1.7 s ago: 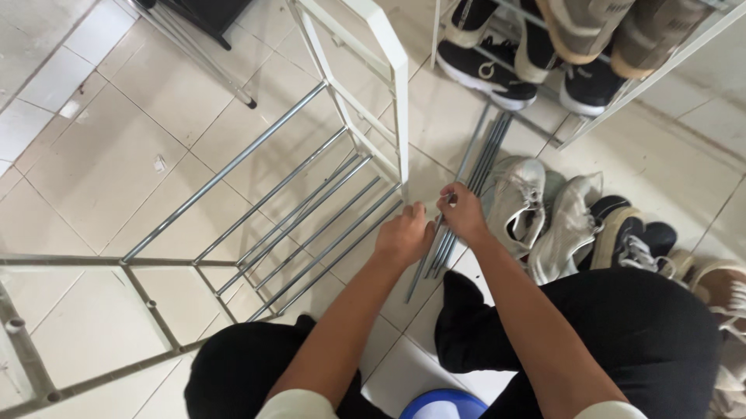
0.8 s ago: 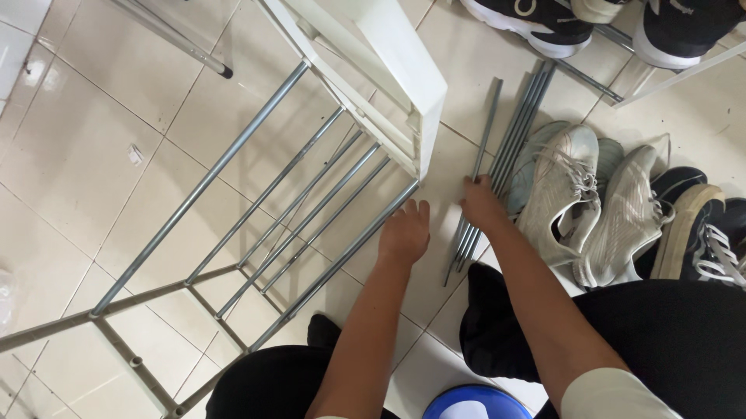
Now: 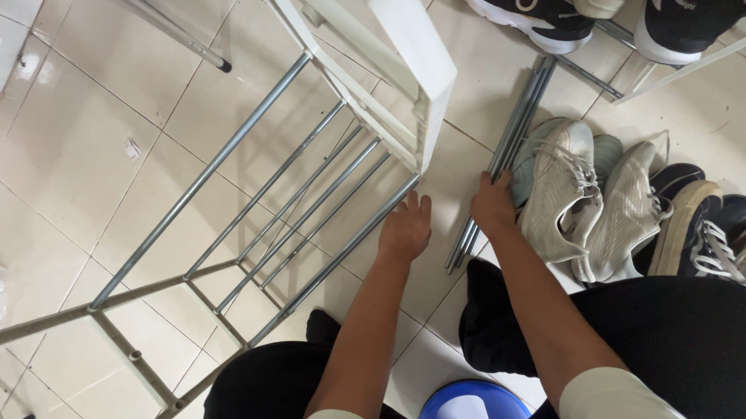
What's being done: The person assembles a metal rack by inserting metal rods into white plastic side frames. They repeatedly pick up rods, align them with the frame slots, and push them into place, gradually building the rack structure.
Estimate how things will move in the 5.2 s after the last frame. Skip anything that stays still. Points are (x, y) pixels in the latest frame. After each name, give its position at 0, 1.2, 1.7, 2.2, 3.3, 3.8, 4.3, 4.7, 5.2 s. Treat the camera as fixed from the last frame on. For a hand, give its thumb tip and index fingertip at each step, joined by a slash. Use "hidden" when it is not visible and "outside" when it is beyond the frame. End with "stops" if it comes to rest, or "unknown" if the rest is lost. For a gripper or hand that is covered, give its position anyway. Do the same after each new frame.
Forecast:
white-framed metal shoe rack: (274, 221) (274, 221) (283, 221) (287, 239) (308, 264) (301, 270) (305, 273) (312, 273) (311, 274)
metal rod: (200, 180) (200, 180) (216, 188) (231, 198) (286, 225) (281, 232) (286, 232) (311, 226) (308, 229)
metal rod: (333, 262) (333, 262) (333, 264) (335, 279) (350, 307) (325, 291) (332, 293) (343, 289) (338, 287)
left hand: (423, 225)/(419, 201) (241, 299)/(197, 287) (174, 292)/(101, 310) (133, 303)/(82, 320) (99, 311)/(113, 312) (83, 322)/(96, 313) (79, 321)/(91, 310) (90, 317)/(113, 301) (98, 310)/(118, 294)
right hand: (478, 194)/(485, 172) (366, 192)/(365, 146) (387, 200)/(393, 155) (402, 213)/(418, 172) (220, 275)/(204, 258) (174, 286)/(218, 267) (165, 315)/(140, 295) (149, 303)/(150, 293) (120, 311)/(161, 294)

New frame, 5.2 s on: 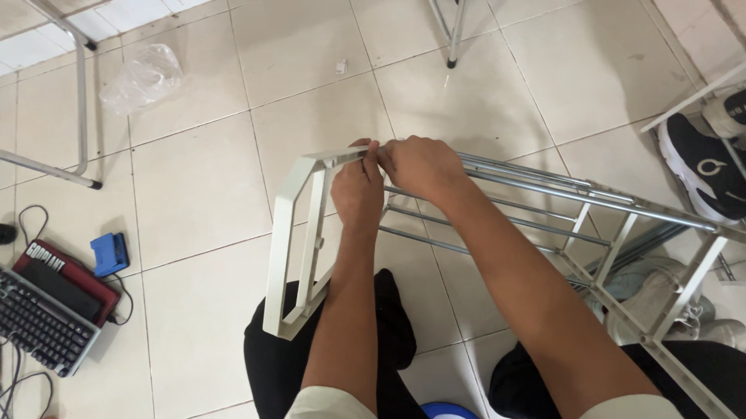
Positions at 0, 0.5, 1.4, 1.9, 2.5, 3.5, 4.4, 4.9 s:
white-framed metal shoe rack: (495, 227) (496, 222) (505, 225) (518, 233) (527, 230) (529, 223) (524, 222) (537, 225)
metal rod: (548, 190) (550, 189) (561, 194) (551, 188) (573, 196) (551, 192) (547, 192) (479, 185)
metal rod: (478, 256) (480, 251) (490, 259) (492, 260) (502, 258) (513, 261) (508, 258) (521, 258)
left hand: (371, 143)/(370, 145) (376, 141)/(377, 143) (415, 159)/(379, 140) (414, 153)/(376, 149) (575, 236)/(595, 200) (716, 220)/(671, 216) (703, 211)/(681, 210) (630, 205)/(588, 203)
right hand: (379, 155)/(397, 165) (380, 161)/(407, 178) (506, 192)/(517, 166) (668, 231)/(683, 240) (720, 233)/(737, 247) outside outside outside/(745, 204)

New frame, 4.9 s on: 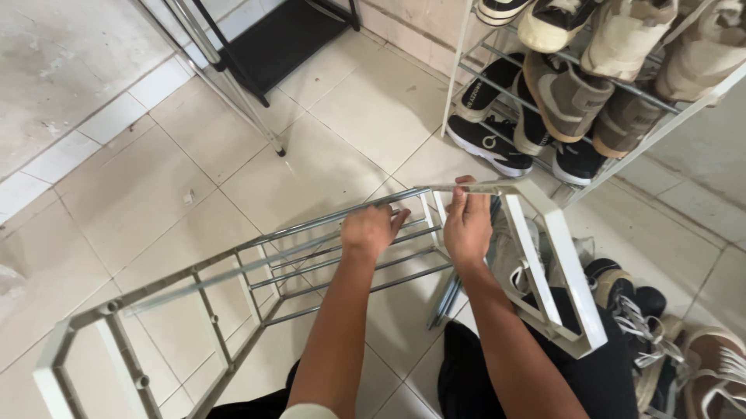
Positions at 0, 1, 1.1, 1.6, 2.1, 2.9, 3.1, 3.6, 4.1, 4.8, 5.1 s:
white-framed metal shoe rack: (350, 262) (344, 227) (342, 223) (337, 230) stops
metal rod: (274, 260) (273, 267) (273, 264) (284, 261) (371, 270) (476, 280) (461, 285) (459, 280) (462, 271) hidden hidden
metal rod: (361, 292) (358, 274) (356, 271) (348, 274) stops
left hand: (409, 212)/(387, 223) (377, 237)/(375, 226) (377, 237)/(379, 224) (369, 250)/(376, 216) (368, 277)/(351, 270) (426, 327)/(418, 317) (426, 325)/(423, 315) (417, 297)/(412, 277) (420, 296)/(419, 283) (412, 301)/(408, 287) (403, 299)/(402, 287)
right hand: (458, 185)/(458, 180) (419, 178)/(438, 139) (417, 184)/(432, 144) (411, 234)/(390, 211) (501, 261)/(490, 251) (439, 297)/(449, 280) (432, 304)/(446, 294) (454, 282)/(460, 266) (456, 274)/(468, 255) (444, 280)/(455, 267) (429, 282)/(436, 270)

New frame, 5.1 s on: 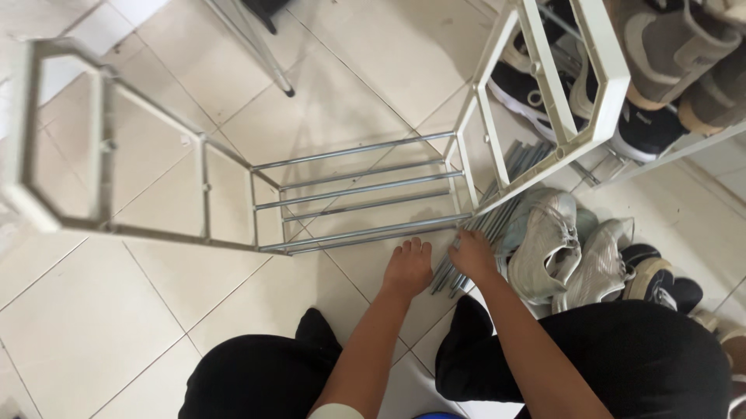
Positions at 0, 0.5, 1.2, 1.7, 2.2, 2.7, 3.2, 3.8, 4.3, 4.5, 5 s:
white-framed metal shoe rack: (353, 186) (353, 186) (356, 187) (366, 173) (367, 165) (367, 172) (366, 172) (375, 181) (377, 183) (381, 184) (390, 201)
metal rod: (364, 233) (364, 233) (358, 231) (384, 215) (390, 205) (398, 207) (397, 194) (406, 210) (405, 211) (407, 216) (410, 242)
left hand: (422, 264)/(422, 252) (388, 274)/(389, 255) (240, 261)/(208, 243) (222, 224)/(225, 231) (241, 216)/(239, 204) (237, 211)/(212, 186) (222, 207)/(236, 218) (253, 210)/(263, 209) (260, 217)/(264, 216) (261, 223)/(263, 221) (268, 244)/(259, 241)
right hand: (450, 248)/(458, 235) (467, 240)/(478, 210) (425, 231)/(444, 215) (403, 241)/(405, 209) (394, 219)/(404, 208) (396, 219)/(400, 214) (386, 204)/(392, 201) (295, 253)/(292, 237) (294, 247)/(302, 242) (296, 250)/(301, 247) (285, 271)/(297, 269)

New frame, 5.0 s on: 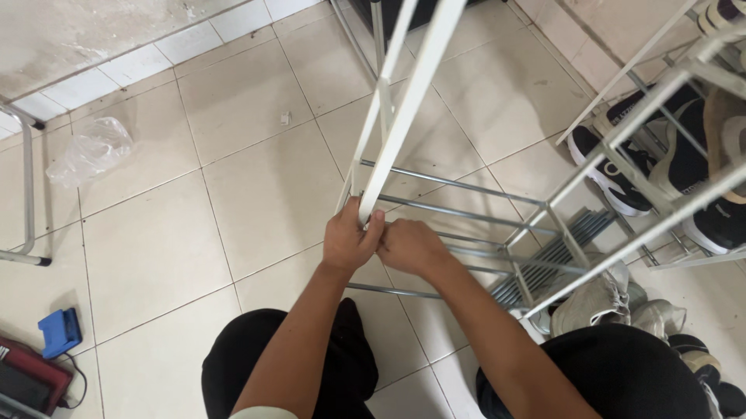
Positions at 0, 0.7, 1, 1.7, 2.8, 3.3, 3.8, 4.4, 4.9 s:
white-framed metal shoe rack: (478, 209) (477, 231) (481, 232) (484, 240) (484, 244) (455, 221) (433, 179) (425, 185) (421, 189)
metal rod: (480, 254) (481, 271) (484, 276) (488, 279) (493, 280) (460, 253) (443, 218) (429, 231) (424, 236)
left hand: (379, 210)/(367, 208) (374, 203)/(367, 212) (378, 199)/(369, 212) (381, 192)/(374, 214) (402, 198)/(392, 206) (368, 187)/(367, 194) (311, 184)/(314, 206) (310, 231)/(294, 216) (341, 231)/(292, 213)
right hand: (376, 241)/(383, 244) (372, 238)/(372, 240) (376, 240)/(378, 242) (375, 230)/(385, 241) (396, 248)/(407, 234) (516, 213)/(548, 192) (590, 192)/(587, 189) (543, 207)/(536, 213) (534, 213)/(530, 215)

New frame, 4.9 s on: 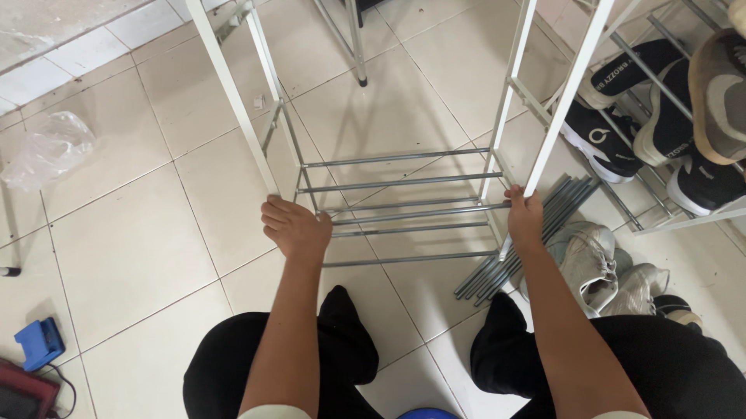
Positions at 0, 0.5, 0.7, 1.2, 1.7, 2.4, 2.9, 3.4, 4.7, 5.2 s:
white-framed metal shoe rack: (402, 169) (388, 174) (387, 171) (384, 176) (385, 176) (383, 176) (382, 176) (381, 180) (366, 194) (366, 194)
metal rod: (408, 216) (392, 220) (388, 220) (386, 227) (387, 229) (383, 227) (380, 229) (357, 232) (385, 265) (486, 219)
left hand: (321, 217)/(268, 201) (446, 234)/(448, 201) (467, 225)/(472, 199) (503, 216)/(480, 218) (506, 220)/(480, 226) (503, 217)/(485, 218) (505, 218)/(487, 220) (475, 220)/(450, 225) (463, 255)/(457, 243) (439, 251)/(417, 253)
right hand: (518, 187)/(514, 189) (511, 191)/(506, 191) (509, 196)/(515, 188) (510, 200)/(510, 193) (508, 204)/(512, 197) (505, 205)/(508, 195) (503, 206)/(506, 196) (500, 208)/(506, 212) (472, 251)/(468, 242) (608, 211)/(615, 202)

